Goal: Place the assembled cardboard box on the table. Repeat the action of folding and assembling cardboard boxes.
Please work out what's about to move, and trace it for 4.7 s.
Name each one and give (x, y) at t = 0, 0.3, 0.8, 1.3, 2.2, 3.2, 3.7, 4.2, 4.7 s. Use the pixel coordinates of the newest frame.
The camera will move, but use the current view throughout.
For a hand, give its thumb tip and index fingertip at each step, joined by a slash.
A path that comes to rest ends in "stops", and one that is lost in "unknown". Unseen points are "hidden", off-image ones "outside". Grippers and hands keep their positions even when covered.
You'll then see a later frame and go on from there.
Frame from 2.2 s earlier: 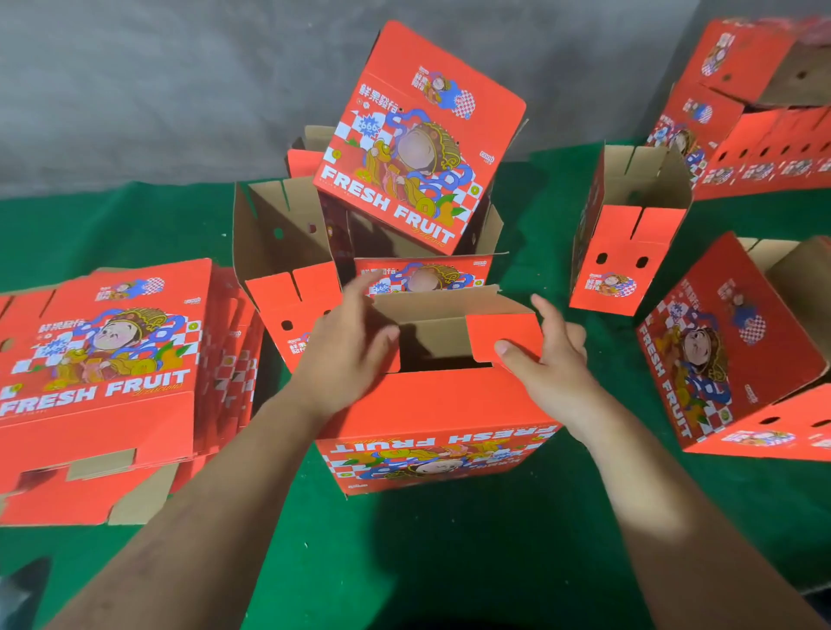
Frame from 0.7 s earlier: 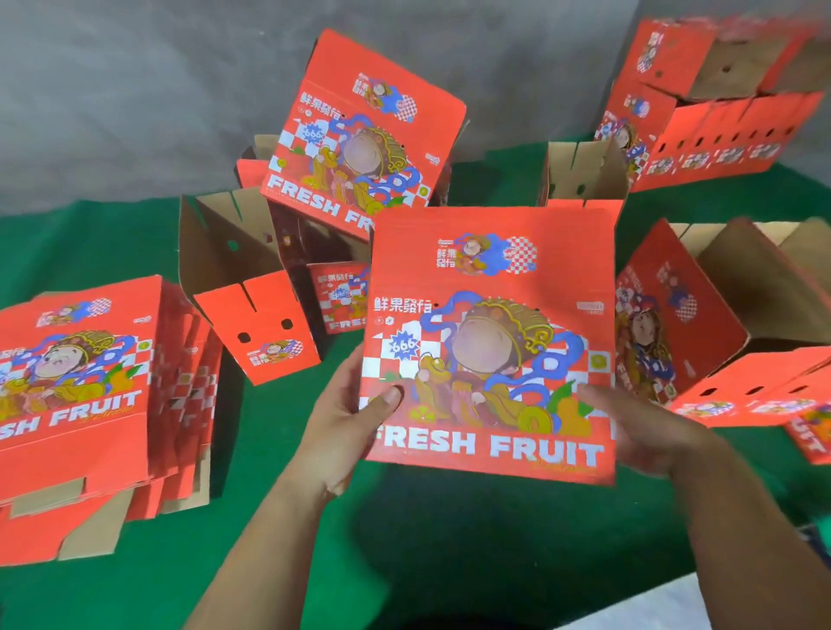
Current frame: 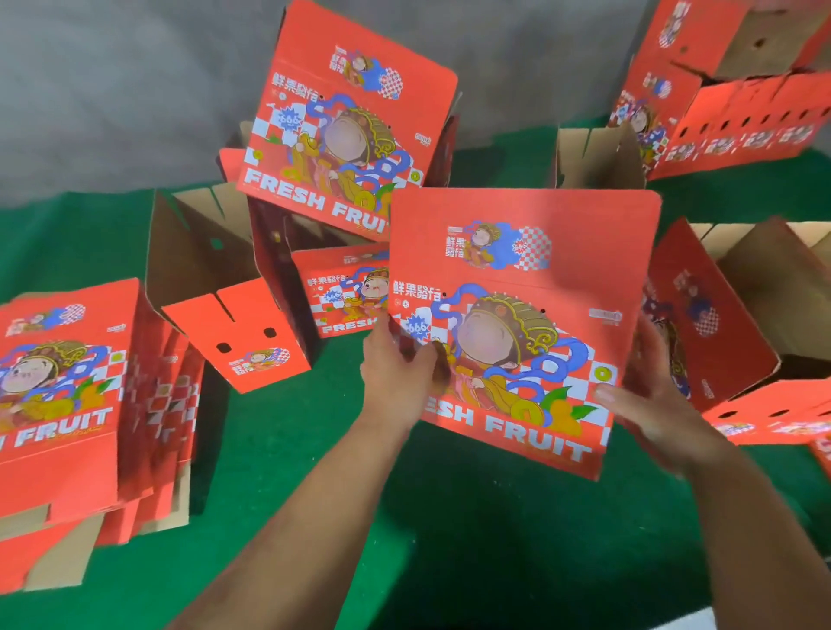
red Fresh Fruit cardboard box: (519, 325) (559, 329) (590, 282) (518, 224) (482, 232) stops
red Fresh Fruit cardboard box: (58, 390) (58, 390) (58, 390) (58, 390) (58, 390) (58, 390) (136, 326) (289, 327) (362, 331)
left hand: (432, 347)/(419, 320) (488, 354)/(480, 326) (572, 366)/(557, 323) (498, 298)/(499, 311) (151, 443)/(161, 414) (12, 526)/(18, 505) outside outside (59, 426)/(157, 426)
right hand: (578, 397)/(623, 314) (622, 400)/(662, 329) (565, 368)/(673, 312) (477, 322)/(513, 295) (156, 422)/(139, 441) (68, 484)/(99, 479) (82, 369)/(76, 350) (325, 341)/(291, 326) (509, 338)/(516, 366)

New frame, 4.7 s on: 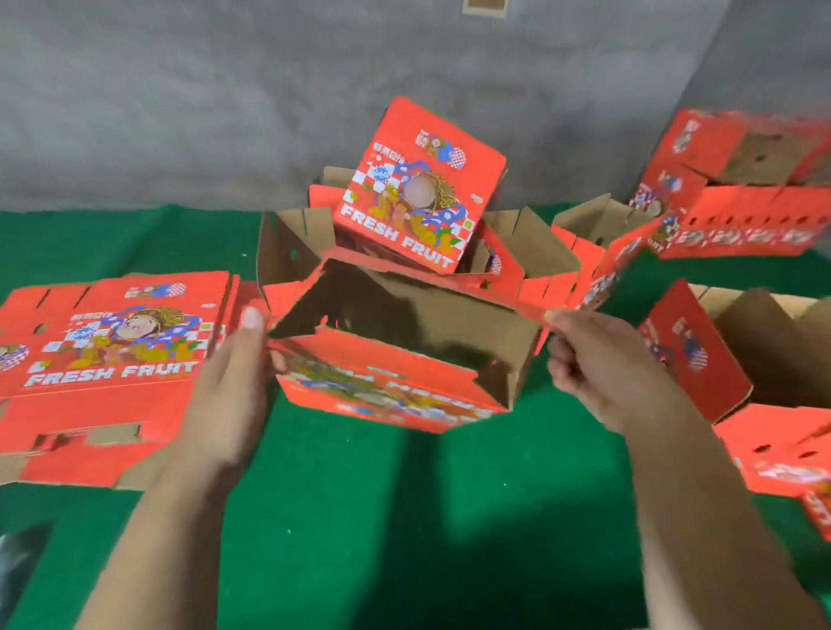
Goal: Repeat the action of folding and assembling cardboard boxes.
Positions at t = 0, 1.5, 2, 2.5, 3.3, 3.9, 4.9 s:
red Fresh Fruit cardboard box: (403, 344) (452, 360) (481, 388) (429, 395) (403, 385) (410, 389) (405, 418)
left hand: (259, 320)/(287, 351) (428, 387)/(415, 342) (399, 351)/(381, 330) (333, 327)/(314, 308) (331, 364)/(317, 334) (340, 349)/(290, 310) (389, 344)/(358, 284)
right hand: (546, 319)/(551, 331) (429, 367)/(442, 328) unknown

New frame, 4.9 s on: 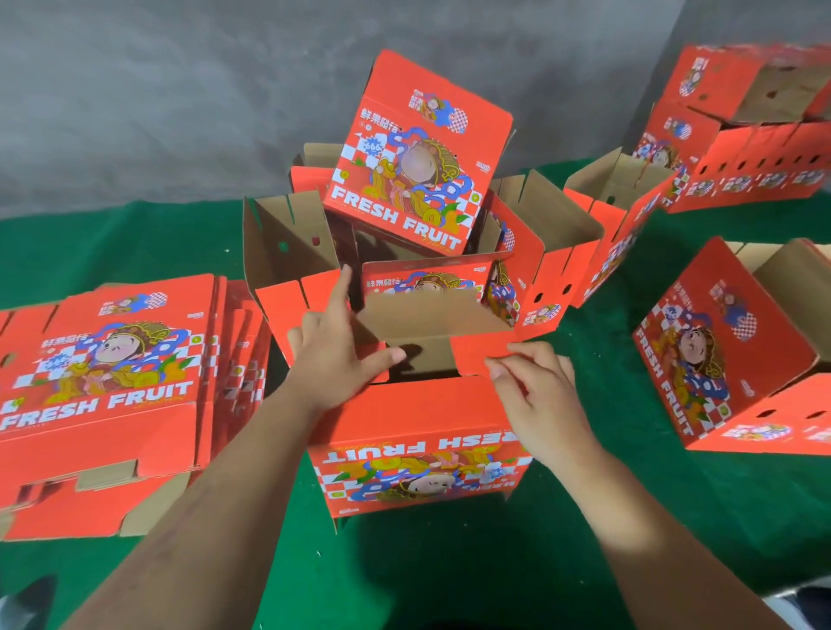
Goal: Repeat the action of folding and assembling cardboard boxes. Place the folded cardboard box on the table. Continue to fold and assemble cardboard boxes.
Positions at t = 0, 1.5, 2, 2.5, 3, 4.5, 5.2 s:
red Fresh Fruit cardboard box: (418, 409) (484, 388) (504, 375) (693, 367) (731, 349) hidden (716, 364)
red Fresh Fruit cardboard box: (97, 377) (97, 377) (97, 377) (97, 377) (97, 377) outside (240, 312)
left hand: (405, 348)/(361, 281) (361, 403)/(358, 331) (381, 380)/(393, 334) (445, 412)/(463, 394) (486, 408)/(501, 392) (195, 416)/(192, 428) (159, 413)/(122, 400)
right hand: (497, 370)/(484, 366) (550, 382)/(534, 387) (551, 410)/(575, 364) (676, 416)/(794, 394) (662, 385)/(649, 399) (219, 410)/(221, 410) (406, 348)/(396, 320)

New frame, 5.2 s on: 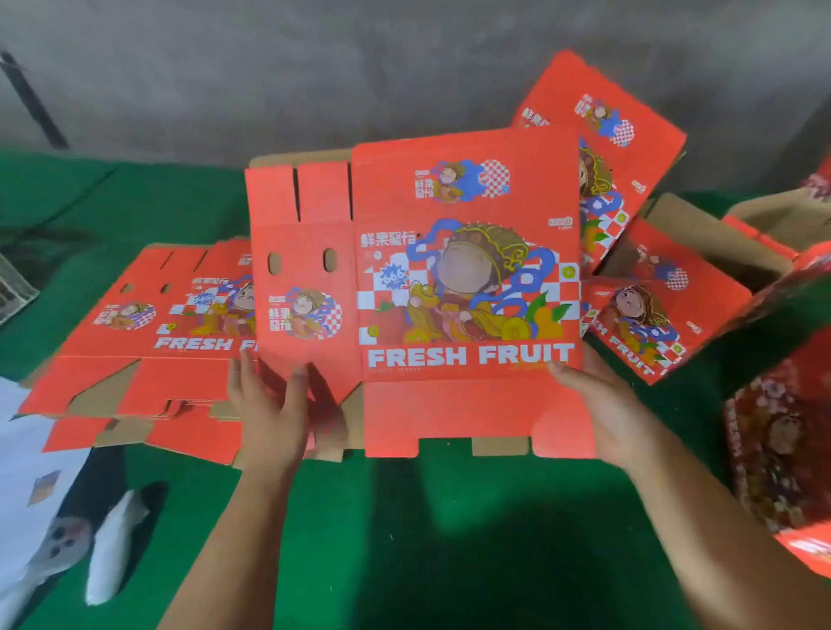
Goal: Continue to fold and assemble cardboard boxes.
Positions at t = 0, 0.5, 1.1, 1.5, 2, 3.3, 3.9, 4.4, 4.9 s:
red Fresh Fruit cardboard box: (428, 299) (596, 404) (658, 474) (709, 462) (666, 503) outside (767, 523) (784, 497) (712, 462)
left hand: (304, 370)/(269, 348) (451, 414)/(433, 392) (506, 403)/(510, 380) (483, 378)/(500, 386) (457, 392)/(473, 347) (674, 449)/(628, 381) (462, 336)/(412, 309) (511, 417)/(477, 363) (515, 430)/(502, 387)
right hand: (546, 366)/(538, 335) (628, 465)/(637, 438) (694, 451)/(691, 468) (776, 416)/(716, 406) (690, 368)/(664, 352) (614, 476)/(605, 402) (775, 450)/(764, 442) unknown

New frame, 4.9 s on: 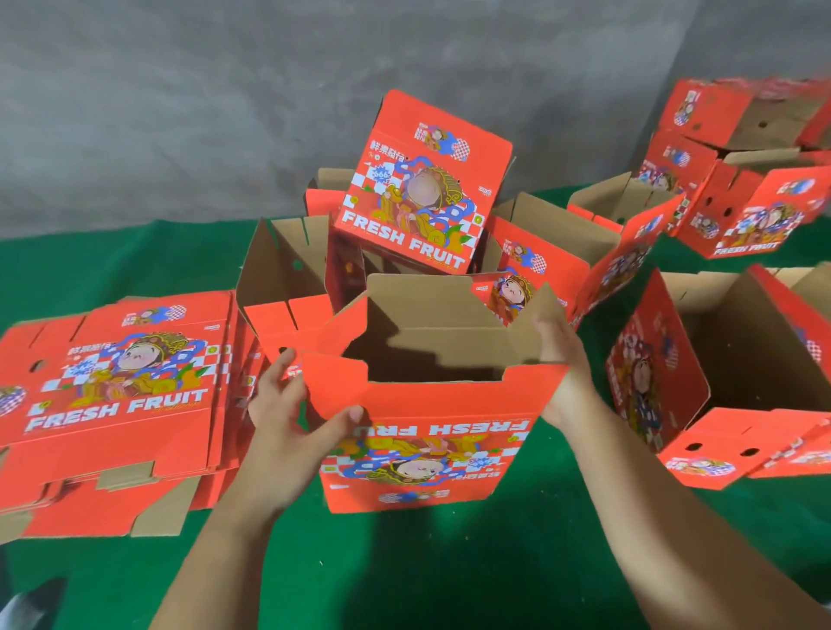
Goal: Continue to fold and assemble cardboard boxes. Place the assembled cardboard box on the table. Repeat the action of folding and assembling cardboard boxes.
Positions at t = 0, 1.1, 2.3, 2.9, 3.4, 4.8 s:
red Fresh Fruit cardboard box: (428, 396) (411, 403) (432, 422) (492, 385) (555, 387) (693, 372)
left hand: (362, 420)/(353, 385) (376, 343)/(385, 314) (307, 348)/(309, 349) (390, 412)/(385, 360) (454, 403)/(468, 380) (338, 377)/(331, 359)
right hand: (534, 322)/(521, 320) (492, 381)/(495, 326) (500, 320)/(516, 347) (556, 413)/(534, 399) (573, 462)/(641, 400) (383, 389)/(395, 366)

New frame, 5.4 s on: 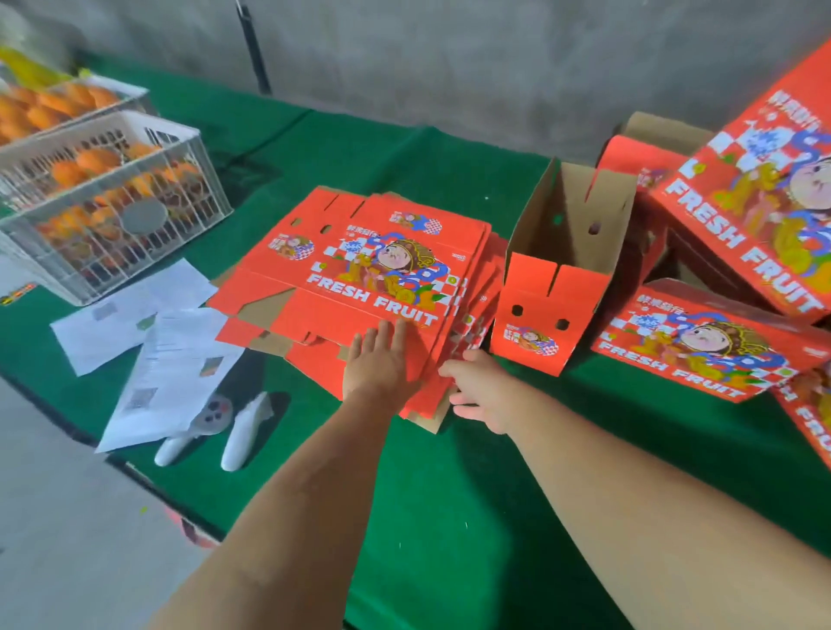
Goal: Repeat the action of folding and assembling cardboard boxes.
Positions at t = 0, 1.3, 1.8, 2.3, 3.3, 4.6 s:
red Fresh Fruit cardboard box: (357, 273) (509, 290) outside outside hidden outside
left hand: (423, 375)/(404, 316) (345, 335)/(306, 319) (571, 430)/(587, 428) (607, 425)/(617, 500) (760, 475)/(685, 372) (592, 386)/(580, 352)
right hand: (441, 370)/(453, 364) (623, 376)/(609, 354) (797, 561)/(796, 511) outside outside outside

